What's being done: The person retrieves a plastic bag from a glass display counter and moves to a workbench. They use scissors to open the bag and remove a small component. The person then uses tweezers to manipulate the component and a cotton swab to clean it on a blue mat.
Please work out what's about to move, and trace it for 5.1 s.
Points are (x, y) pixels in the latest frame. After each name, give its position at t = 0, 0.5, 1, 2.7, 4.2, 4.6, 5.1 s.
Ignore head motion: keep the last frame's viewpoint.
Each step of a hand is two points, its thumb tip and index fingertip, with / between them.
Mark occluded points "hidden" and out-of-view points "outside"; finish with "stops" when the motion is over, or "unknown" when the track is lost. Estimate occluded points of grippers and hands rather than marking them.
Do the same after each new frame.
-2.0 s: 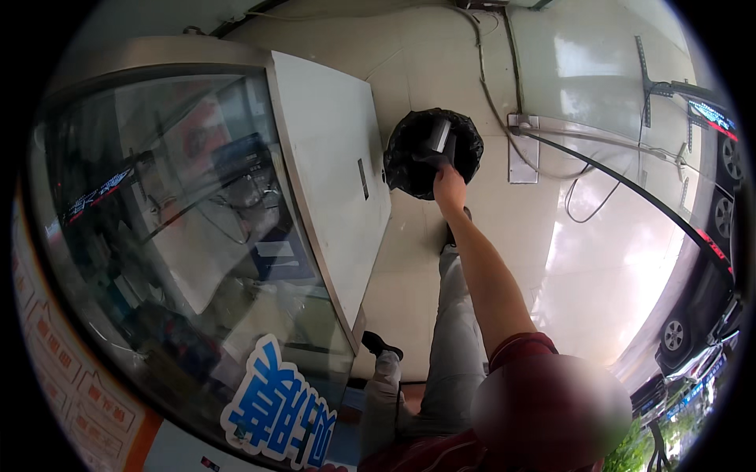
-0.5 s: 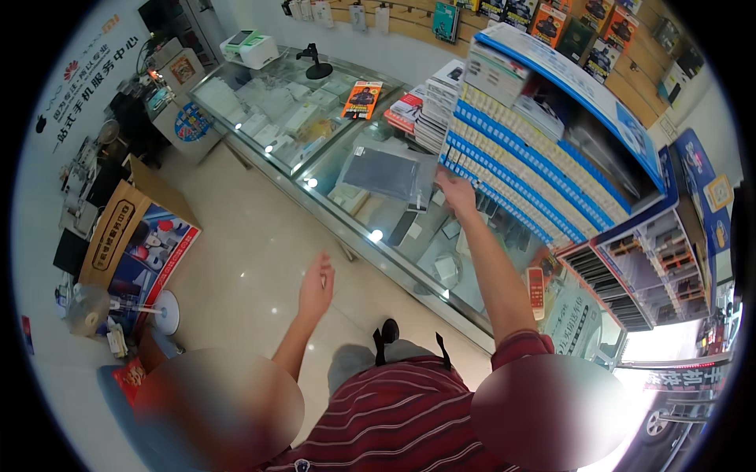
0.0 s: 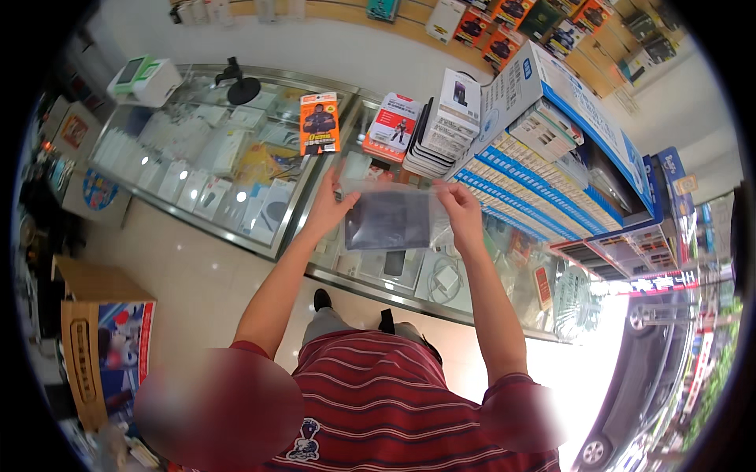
clear plastic bag with dark and blue film sheets: (389, 218) (462, 255) (505, 279) (494, 272) (460, 320) (455, 322) (467, 307)
left hand: (356, 194)/(334, 166) (419, 235)/(442, 239) (470, 262)/(475, 256) (459, 256)/(458, 246) (439, 323)/(452, 324) (428, 326)/(442, 324) (465, 296)/(473, 289)
right hand: (439, 193)/(439, 193) (514, 241)/(530, 231) (549, 288)/(546, 280) (530, 286)/(531, 282) (486, 319)/(484, 310) (477, 300)/(471, 281) (484, 297)/(473, 279)

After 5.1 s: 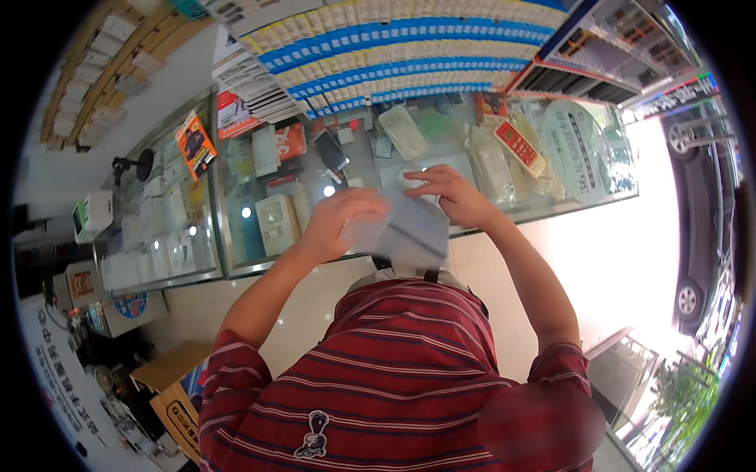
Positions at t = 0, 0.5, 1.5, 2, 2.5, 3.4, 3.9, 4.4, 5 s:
clear plastic bag with dark and blue film sheets: (406, 227) (367, 258) (209, 306) (150, 318) (144, 360) (122, 364) (131, 376) (139, 381) (138, 386)
left hand: (376, 221)/(383, 208) (318, 241)/(329, 239) (219, 330)/(225, 319) (167, 339)/(172, 333) (139, 365)/(143, 355) (123, 363)/(128, 365) (139, 356)/(147, 361) (156, 401)/(158, 405) (179, 418)/(180, 418)
right hand: (440, 197)/(412, 185) (387, 274)/(367, 258) (208, 336)/(212, 320) (144, 335)/(146, 327) (133, 357)/(134, 365) (119, 370)/(121, 370) (137, 385)/(139, 386) (148, 393)/(149, 400) (135, 381)/(137, 383)

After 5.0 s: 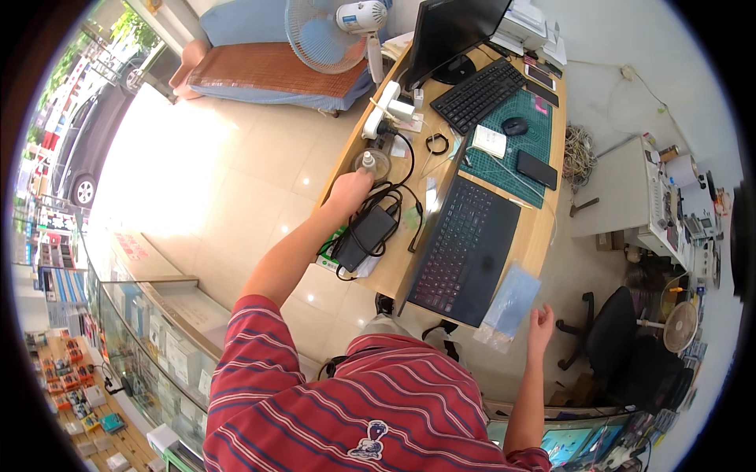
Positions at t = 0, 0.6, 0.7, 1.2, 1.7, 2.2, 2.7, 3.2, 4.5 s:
roll of clear packing tape: (371, 166) (490, 365) (506, 385) (521, 466) (535, 471) (554, 454) (548, 469) (521, 442) (582, 434)
left hand: (360, 186)/(362, 183) (451, 339)/(460, 340) (472, 360)/(478, 360) (510, 446)/(516, 444) (530, 452)/(528, 453) (543, 429)/(538, 436) (541, 445)/(536, 449) (521, 420)/(516, 423) (583, 423)/(579, 431)
right hand: (534, 311)/(544, 303) (507, 381)/(529, 329) (503, 402)/(527, 354) outside/(530, 441) outside/(535, 452) (531, 468)/(545, 447) outside/(538, 458) (486, 448)/(485, 442) (562, 429)/(559, 422)

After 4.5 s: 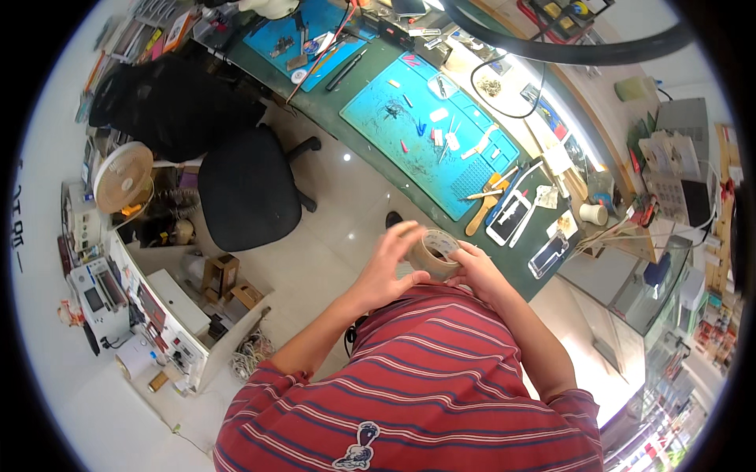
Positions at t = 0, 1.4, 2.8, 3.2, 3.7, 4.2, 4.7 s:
roll of clear packing tape: (436, 254) (301, 249) (413, 320) (476, 350) (489, 336) (491, 317) (494, 299)
small pink-handled snip scissors: hidden hidden (369, 354) (432, 365) (452, 350) (466, 341) (475, 310)
left hand: (428, 276)/(428, 238) (301, 251)/(295, 232) (391, 297)/(407, 292) (464, 328)/(487, 324) (481, 310)/(508, 302) (490, 298)/(512, 277) (501, 279)/(522, 270)
right hand: (451, 252)/(441, 246) (518, 46)/(532, 50) (378, 335)/(394, 332) (442, 356)/(457, 355) (461, 342)/(475, 340) (466, 326)/(479, 324) (471, 303)/(482, 301)

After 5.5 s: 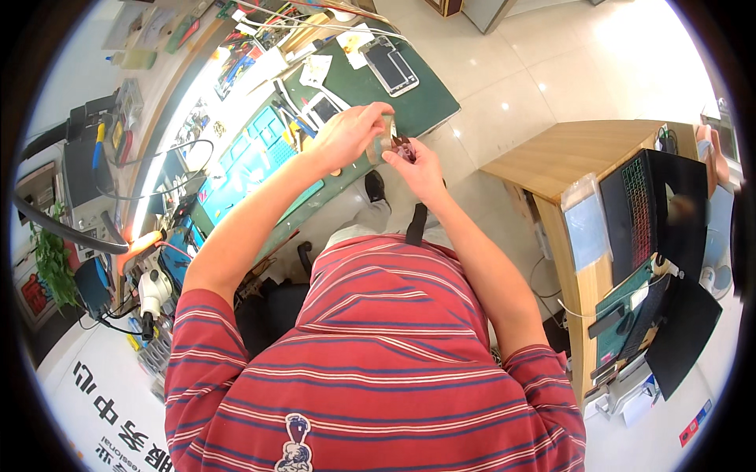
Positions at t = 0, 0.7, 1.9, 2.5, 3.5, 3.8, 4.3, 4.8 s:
small pink-handled snip scissors: (403, 149) (405, 150) (425, 141) (426, 144) (406, 136) stops
left hand: (378, 130)/(386, 113) (378, 137)/(380, 110) (377, 128)/(389, 112) (377, 129)/(403, 113) (383, 131)/(405, 111) (384, 128)/(406, 111) (384, 127)/(405, 108) (381, 121)/(392, 92)
right hand: (385, 156)/(390, 148) (385, 152)/(388, 147) (414, 146)/(420, 137) (422, 152)/(424, 140) (408, 142)/(407, 132) (407, 141)/(407, 130) (407, 140)/(406, 131) (389, 140)/(389, 144)

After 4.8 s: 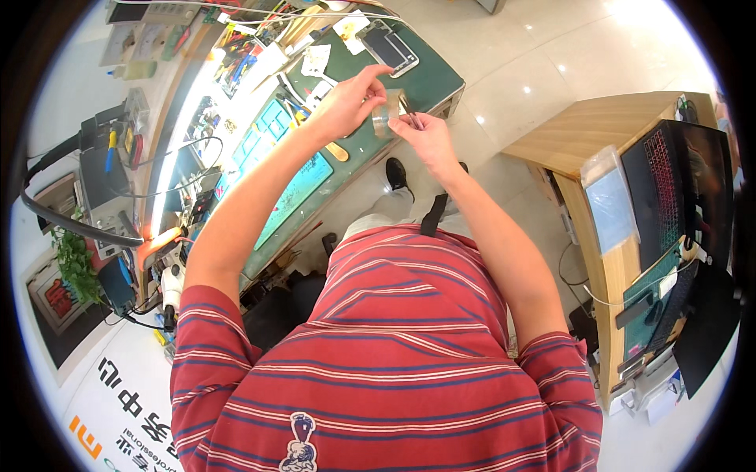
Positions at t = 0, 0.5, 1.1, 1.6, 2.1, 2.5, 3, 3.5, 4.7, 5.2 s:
clear plastic bag with dark and blue film sheets: (610, 203) (610, 203) (610, 203) (610, 203) (610, 203) (610, 203) (610, 203) (607, 215) (586, 201) (590, 202)
small pink-handled snip scissors: (411, 119) (408, 126) (392, 134) (552, 194) (623, 253) (635, 264) (633, 259) (606, 288) (583, 244) (598, 250)
left hand: (381, 102)/(389, 72) (323, 116)/(312, 105) (344, 133)/(335, 112) (546, 172)/(547, 127) (614, 243)/(634, 208) (628, 254)/(648, 227) (626, 253)/(646, 227) (618, 211)/(631, 213) (599, 199)/(611, 192) (612, 210)/(607, 203)
right hand: (392, 121)/(395, 125) (398, 127)/(403, 123) (370, 141)/(367, 141) (552, 190)/(528, 180) (618, 249)/(615, 241) (630, 258)/(631, 248) (629, 258)/(626, 256) (606, 275)/(603, 271) (583, 233)/(583, 226) (599, 238)/(598, 231)

